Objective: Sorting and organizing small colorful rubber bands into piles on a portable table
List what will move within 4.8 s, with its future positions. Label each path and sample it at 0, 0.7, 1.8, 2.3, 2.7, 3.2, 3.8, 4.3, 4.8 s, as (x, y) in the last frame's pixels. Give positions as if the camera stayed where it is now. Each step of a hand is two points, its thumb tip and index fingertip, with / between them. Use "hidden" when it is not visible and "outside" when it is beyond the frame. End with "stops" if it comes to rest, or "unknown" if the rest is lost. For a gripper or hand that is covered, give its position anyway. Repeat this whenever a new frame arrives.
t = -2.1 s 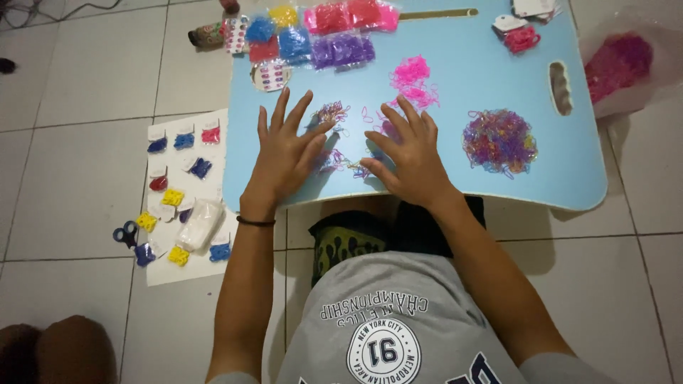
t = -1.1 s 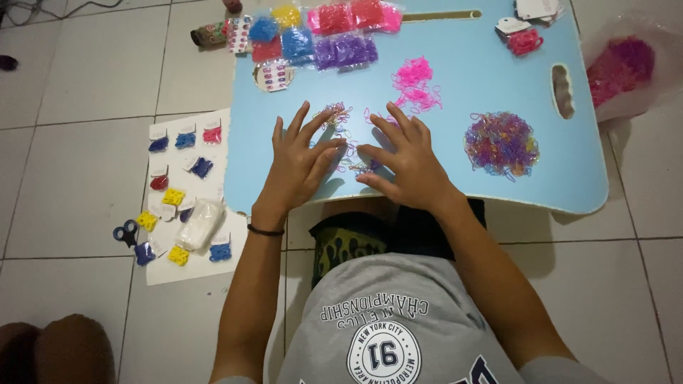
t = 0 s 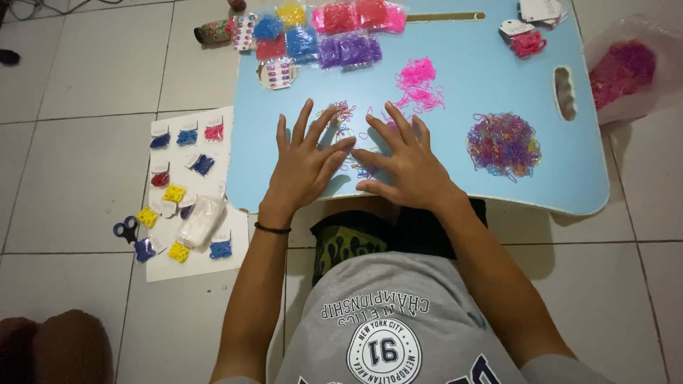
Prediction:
left hand: (342, 154)/(352, 143) (339, 154)/(351, 137) (308, 137)/(330, 132) (315, 150)/(327, 154) (326, 155)/(339, 152) (345, 159)/(353, 154) (314, 148)/(323, 159) (328, 153)/(341, 151) (339, 159)/(348, 142)
right hand: (359, 191)/(357, 156) (360, 179)/(362, 144) (374, 162)/(378, 145) (386, 147)/(400, 151) (375, 158)/(383, 144) (362, 179)/(361, 150) (361, 176)/(368, 137) (360, 179)/(365, 141) (358, 185)/(357, 149)

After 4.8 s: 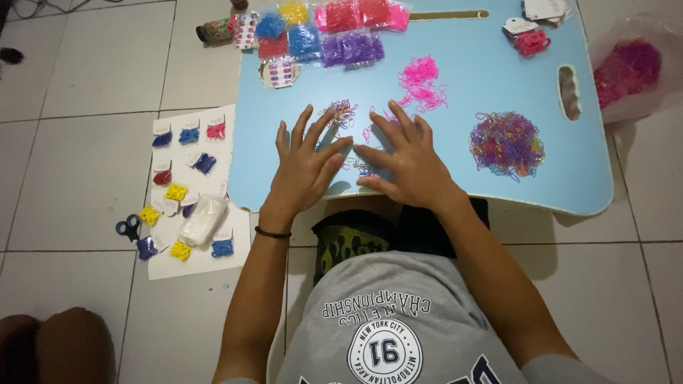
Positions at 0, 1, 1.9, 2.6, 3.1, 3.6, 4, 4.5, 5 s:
left hand: (341, 157)/(350, 140) (332, 154)/(345, 151) (336, 164)/(343, 171) (331, 155)/(341, 150) (345, 163)/(354, 149) (342, 156)/(346, 136) (302, 141)/(322, 143) (315, 152)/(334, 156) (327, 152)/(338, 153)
right hand: (360, 183)/(359, 147) (362, 187)/(361, 154) (362, 194)/(359, 160) (360, 186)/(359, 145) (358, 185)/(359, 142) (365, 168)/(374, 137) (370, 157)/(380, 126) (370, 159)/(379, 130) (368, 163)/(375, 136)

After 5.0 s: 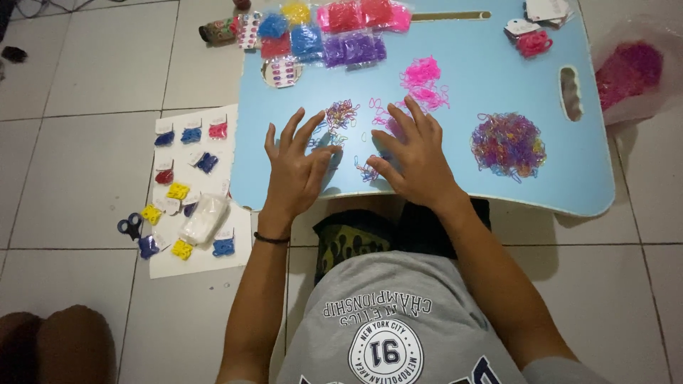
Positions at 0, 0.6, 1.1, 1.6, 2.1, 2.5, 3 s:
left hand: (328, 152)/(339, 153) (333, 157)/(348, 149) (325, 149)/(336, 145) (322, 148)/(330, 134) (300, 145)/(324, 141) (297, 141)/(322, 142) (305, 138)/(318, 142)
right hand: (369, 163)/(377, 136) (360, 186)/(359, 154) (362, 175)/(362, 142) (363, 174)/(364, 131) stops

